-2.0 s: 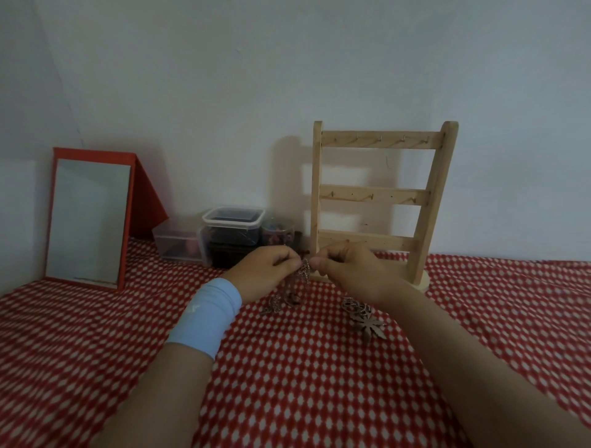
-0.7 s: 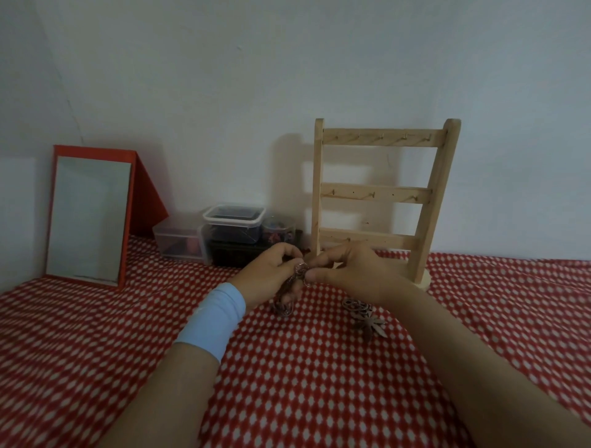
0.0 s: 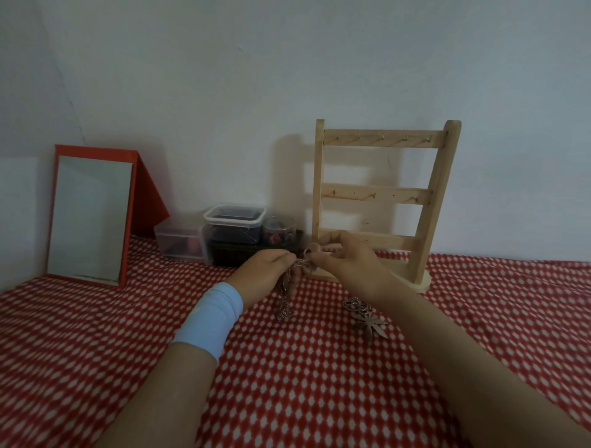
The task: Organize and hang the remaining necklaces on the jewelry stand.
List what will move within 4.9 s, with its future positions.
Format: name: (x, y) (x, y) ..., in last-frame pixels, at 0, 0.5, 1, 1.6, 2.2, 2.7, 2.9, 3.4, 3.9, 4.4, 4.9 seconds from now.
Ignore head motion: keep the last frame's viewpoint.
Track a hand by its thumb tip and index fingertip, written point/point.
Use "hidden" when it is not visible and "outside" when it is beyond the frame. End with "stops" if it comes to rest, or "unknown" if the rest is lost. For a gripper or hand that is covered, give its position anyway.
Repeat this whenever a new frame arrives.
tangled bunch of silver chain necklaces: (290, 286) (300, 281) (304, 287) (305, 288) (305, 283) (302, 285) (297, 285) (293, 282) (303, 284) (298, 289) (303, 285)
left hand: (294, 255)/(299, 278) (302, 265)/(302, 273) (306, 268)/(313, 260) (306, 260)/(310, 267) (305, 259)/(307, 255) (308, 256)/(312, 260) (302, 254)/(309, 265) (301, 247)/(313, 253) (310, 255)/(312, 260) (302, 253)/(304, 265) (315, 256)/(320, 248)
right hand: (311, 252)/(315, 248) (316, 267)/(315, 271) (316, 257)/(315, 269) (313, 261)/(311, 271) (316, 250)/(310, 273) (314, 246)/(307, 267) (310, 263)/(315, 277) (308, 267)/(306, 280) (317, 253)/(308, 261) (315, 254)/(309, 262) (319, 245)/(314, 255)

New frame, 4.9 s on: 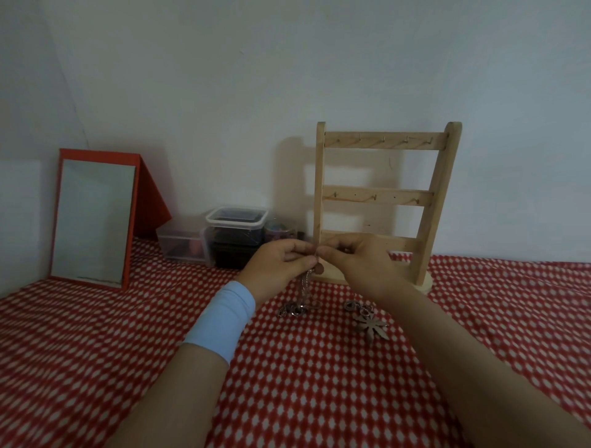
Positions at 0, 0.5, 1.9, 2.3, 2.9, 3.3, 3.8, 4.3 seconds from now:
tangled bunch of silver chain necklaces: (305, 287) (320, 294) (309, 299) (309, 295) (305, 297) (304, 295) (296, 284) (305, 289)
left hand: (316, 258)/(321, 250) (315, 273)/(320, 265) (309, 262)/(309, 272) (301, 261)/(302, 260) (312, 276)/(313, 277) (308, 257)/(310, 282) (287, 265)/(289, 264) (310, 271)/(314, 266)
right hand: (320, 247)/(316, 257) (328, 252)/(327, 270) (318, 270)/(316, 276) (315, 268)/(313, 277) (319, 268)/(313, 278) (314, 275)/(315, 275) (317, 263)/(319, 269) (315, 263)/(316, 270)

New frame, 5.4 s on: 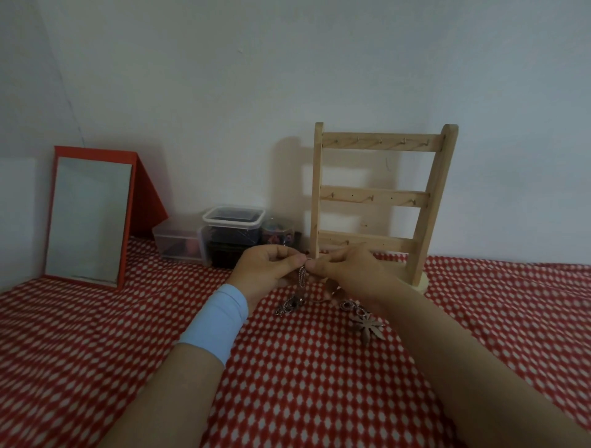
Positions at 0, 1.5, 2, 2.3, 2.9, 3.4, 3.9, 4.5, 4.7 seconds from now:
tangled bunch of silver chain necklaces: (299, 289) (302, 286) (307, 289) (300, 290) (314, 286) (311, 280) (313, 285) (304, 307) (301, 317)
left hand: (303, 258)/(305, 259) (306, 250)/(311, 254) (310, 259)/(314, 259) (305, 252)/(305, 243) (296, 243)/(303, 244) (293, 234)/(292, 242) (306, 255)/(311, 267) (285, 247)/(289, 260) (282, 307)/(275, 317)
right hand: (307, 264)/(308, 276) (310, 266)/(306, 273) (311, 266)/(310, 275) (311, 258)/(308, 274) (313, 252)/(304, 271) (315, 263)/(311, 264) (316, 266)/(316, 261) (316, 308)/(310, 312) (318, 279)/(316, 286)

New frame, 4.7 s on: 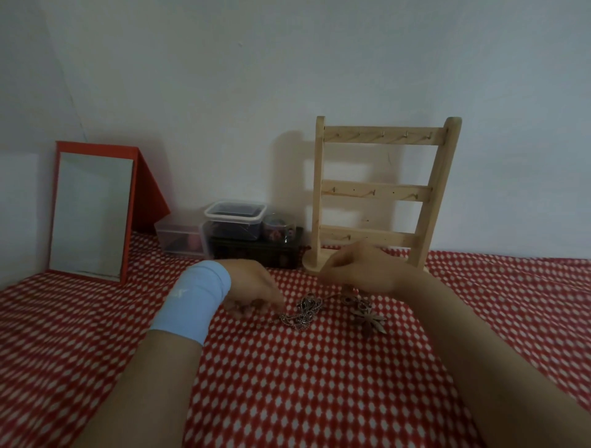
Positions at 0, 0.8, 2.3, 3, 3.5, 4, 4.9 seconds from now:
tangled bunch of silver chain necklaces: (302, 311) (272, 296) (310, 278) (294, 289) (294, 290) (293, 293) (299, 285)
thin silver chain necklace: (321, 294) (357, 293) hidden (366, 310) stops
left hand: (283, 301)/(277, 311) (266, 291)/(280, 288) (317, 292)/(311, 287) (293, 261)/(294, 271) (306, 261)/(309, 269) (301, 265)/(300, 276) (300, 264)/(311, 254)
right hand: (320, 273)/(317, 281) (365, 275)/(367, 273) (315, 273)/(316, 280) (315, 261)/(314, 272) (310, 263)/(307, 274) (320, 252)/(314, 266) (318, 253)/(316, 267)

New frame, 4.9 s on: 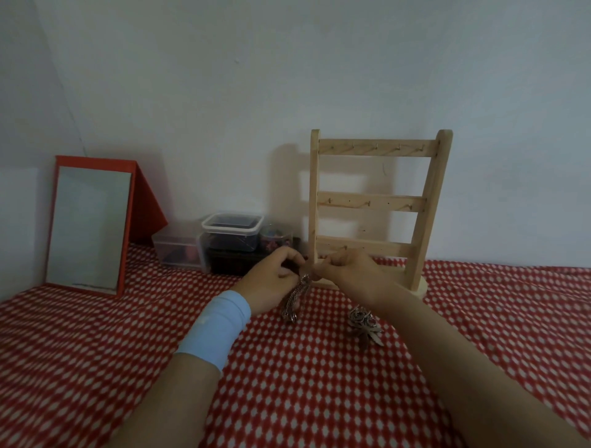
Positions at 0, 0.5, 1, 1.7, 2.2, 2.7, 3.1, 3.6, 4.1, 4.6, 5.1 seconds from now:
tangled bunch of silver chain necklaces: (295, 297) (293, 303) (288, 308) (295, 317) (293, 319) (271, 311) (289, 299) (298, 292) (299, 298) (295, 300) (283, 297)
left hand: (296, 275)/(308, 266) (309, 286)/(320, 276) (301, 287)/(310, 279) (292, 326)/(282, 316) (294, 326)/(284, 315) (291, 281)/(296, 283) (298, 270)/(303, 269) (302, 276)/(301, 272) (299, 276)/(305, 260) (303, 292)/(302, 281) (280, 264)/(290, 274)
right hand: (314, 264)/(313, 278) (315, 266)/(311, 284) (318, 278)/(321, 290) (307, 311)/(309, 313) (294, 316)/(299, 313) (295, 281)/(294, 287) (303, 270)/(302, 277) (311, 270)/(308, 269) (303, 280)/(305, 271) (308, 265)/(306, 275) (311, 282)/(307, 291)

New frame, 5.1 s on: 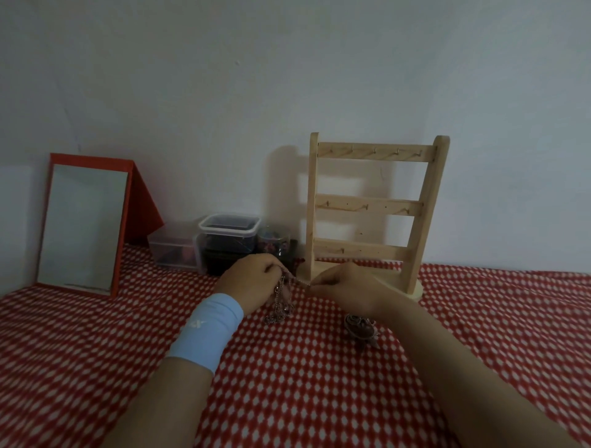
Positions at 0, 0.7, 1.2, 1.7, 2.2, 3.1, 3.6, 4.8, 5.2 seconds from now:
tangled bunch of silver chain necklaces: (281, 299) (287, 291) (291, 300) (294, 301) (294, 302) (294, 310) (293, 311) (303, 303) (306, 301)
left hand: (277, 266)/(288, 276) (293, 249)/(301, 266) (287, 275)/(294, 268) (307, 279)/(305, 272) (300, 275)/(305, 285) (299, 283)/(300, 288) (311, 264)/(307, 283) (305, 271)/(309, 272) (290, 262)/(295, 263)
right hand: (308, 284)/(304, 293) (303, 272)/(302, 282) (306, 272)/(309, 284) (310, 266)/(309, 277) (308, 278)/(306, 284) (307, 274)/(310, 282) (298, 284)/(301, 282) (312, 265)/(311, 275) (315, 271)/(313, 276)

